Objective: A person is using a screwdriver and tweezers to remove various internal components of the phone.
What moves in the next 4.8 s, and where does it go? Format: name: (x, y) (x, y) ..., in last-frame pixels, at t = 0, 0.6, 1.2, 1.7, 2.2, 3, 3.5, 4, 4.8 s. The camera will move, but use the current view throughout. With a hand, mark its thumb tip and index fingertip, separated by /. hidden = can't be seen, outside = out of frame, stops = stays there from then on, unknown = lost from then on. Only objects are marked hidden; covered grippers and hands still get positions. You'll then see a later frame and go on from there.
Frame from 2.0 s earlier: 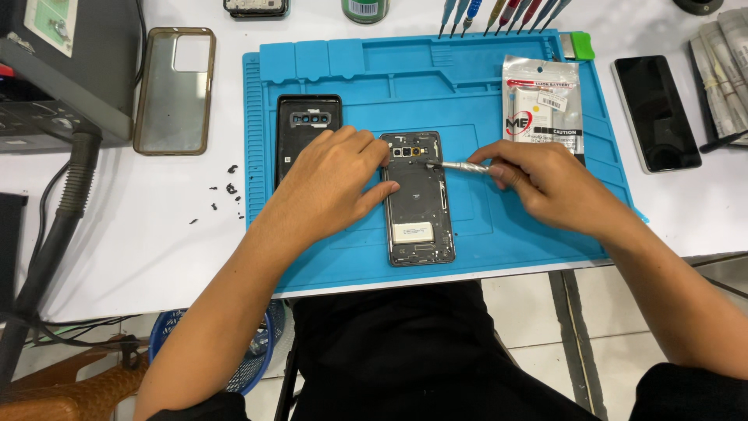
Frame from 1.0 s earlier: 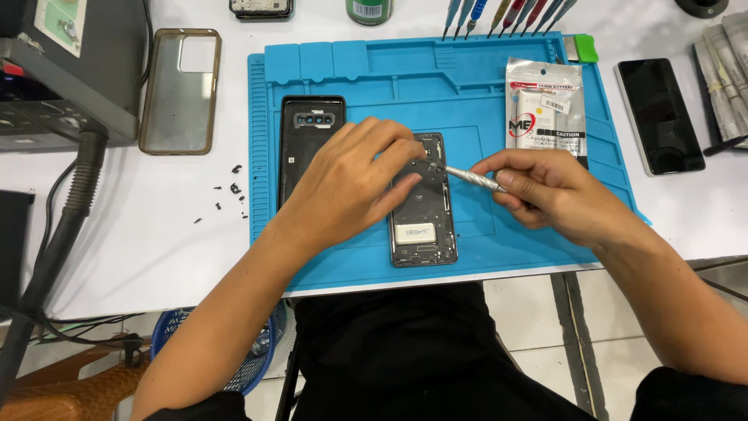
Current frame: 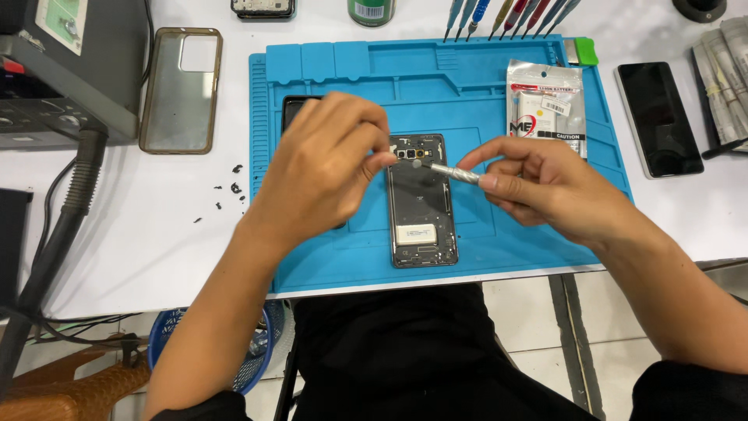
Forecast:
silver precision screwdriver: (470, 178) (465, 144) (450, 146) (438, 140) (424, 148) (434, 132) (421, 144) (431, 139) (428, 141)
left hand: (400, 152)/(374, 154) (331, 151)/(321, 163) (402, 212)/(394, 128) (403, 212)/(396, 131) (403, 213)/(395, 132) (404, 214)/(396, 134) (403, 212)/(381, 139) stops
right hand: (479, 182)/(457, 175) (471, 141)/(473, 144) (449, 146)/(460, 146) (436, 127)/(454, 133) (422, 137)/(451, 143) (438, 143)/(428, 144) (411, 136)/(443, 141) (438, 137)/(427, 142) (425, 133)/(437, 143)

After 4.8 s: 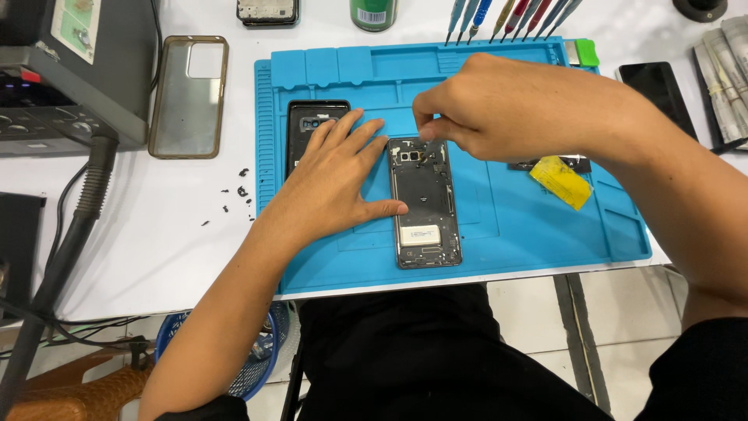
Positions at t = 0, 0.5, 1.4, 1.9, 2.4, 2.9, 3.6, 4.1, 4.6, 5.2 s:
silver precision screwdriver: (431, 141) (430, 150) (438, 139) (437, 141) (457, 134) (472, 149) (474, 154) (480, 146) (501, 130) (514, 123)
left hand: (407, 212)/(385, 140) (408, 212)/(385, 142) (407, 211)/(386, 139) (407, 210)/(385, 141) (406, 210)/(383, 137) (373, 177)/(382, 139) (366, 164)/(377, 140) (386, 164)/(386, 152) (395, 154)/(401, 176) (404, 168)/(405, 167)
right hand: (428, 134)/(440, 144) (419, 147)/(420, 128) (447, 139)/(432, 141) (444, 141)/(443, 142) (458, 142)/(445, 138) (477, 157)/(466, 144) (485, 157)/(475, 146) (490, 150)/(480, 144) (518, 137)/(511, 129) (527, 129)/(520, 120)

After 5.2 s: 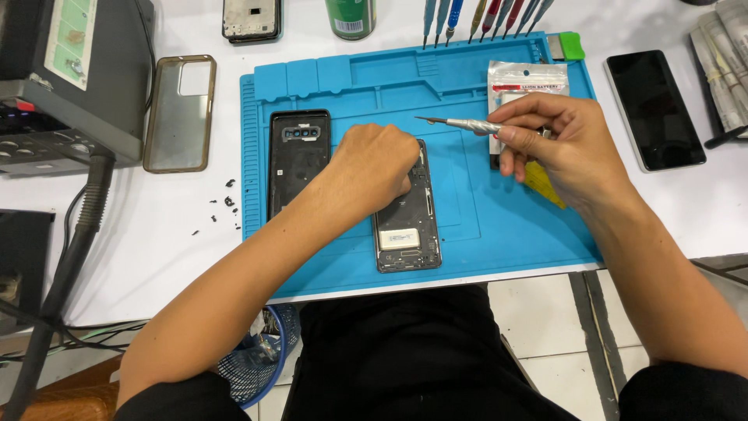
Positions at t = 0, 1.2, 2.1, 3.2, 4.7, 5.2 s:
silver precision screwdriver: (482, 126) (485, 126) (458, 131) (441, 119) (428, 117) (424, 129)
left hand: (387, 174)/(384, 173) (387, 149)/(382, 153) (349, 145)/(353, 147) (392, 203)/(375, 141) stops
right hand: (494, 133)/(488, 123) (496, 127)/(488, 121) (471, 124)/(472, 128) (435, 106)/(455, 109) (434, 117)/(427, 125) (418, 124)/(427, 117)

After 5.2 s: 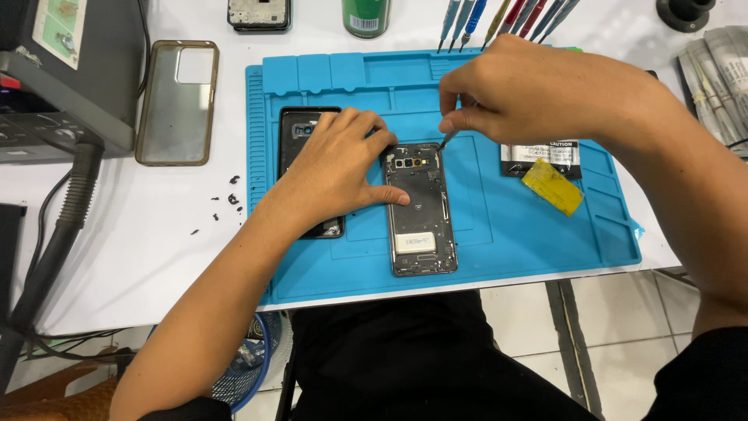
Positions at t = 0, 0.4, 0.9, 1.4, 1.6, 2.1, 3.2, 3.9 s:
silver precision screwdriver: (451, 132) (461, 123) (454, 132) (460, 124) (462, 124) (460, 129) (471, 118) (461, 129)
right hand: (447, 127)/(453, 120) (452, 112)/(472, 128) (453, 129)/(451, 117) (482, 116)/(449, 121) (463, 110)/(465, 122) (455, 125)/(460, 120) (460, 135)/(460, 113) (458, 128)/(467, 119)

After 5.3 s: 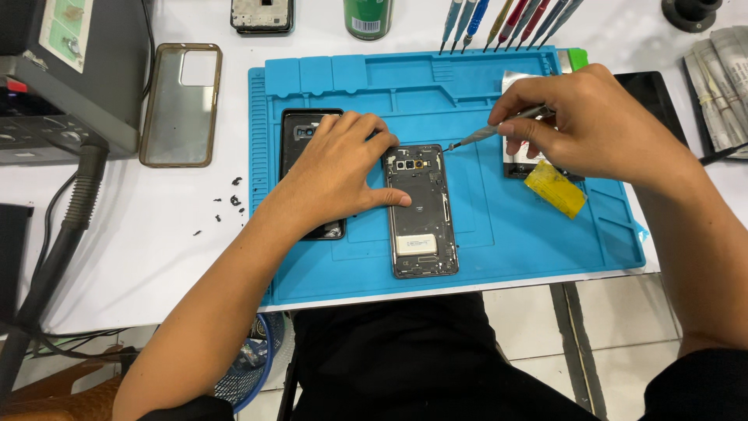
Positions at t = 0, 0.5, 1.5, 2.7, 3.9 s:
silver precision screwdriver: (497, 127) (524, 76) (529, 83) (469, 131) (433, 133)
left hand: (409, 207)/(394, 145) (423, 140)/(427, 161) (446, 150)/(436, 154) (407, 209)/(390, 146) (406, 208)/(390, 148)
right hand: (501, 132)/(496, 127) (533, 75)/(533, 70) (536, 79)/(536, 79) (473, 127)/(479, 132) (426, 125)/(446, 127)

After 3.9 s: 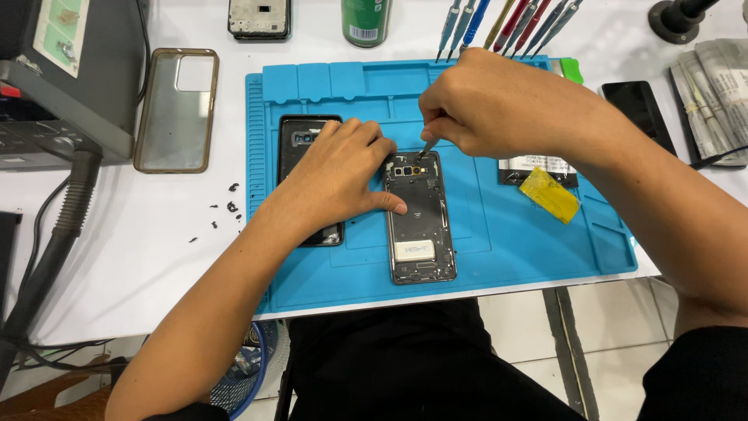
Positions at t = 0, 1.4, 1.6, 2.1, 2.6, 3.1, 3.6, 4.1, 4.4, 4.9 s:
right hand: (425, 132)/(445, 134) (440, 132)/(435, 137) (418, 126)/(461, 131) (433, 129)/(434, 137) (418, 140)/(439, 131) (433, 126)/(441, 139) (423, 130)/(440, 129) (443, 130)/(426, 130) (451, 132)/(429, 126) (444, 130)/(440, 134)

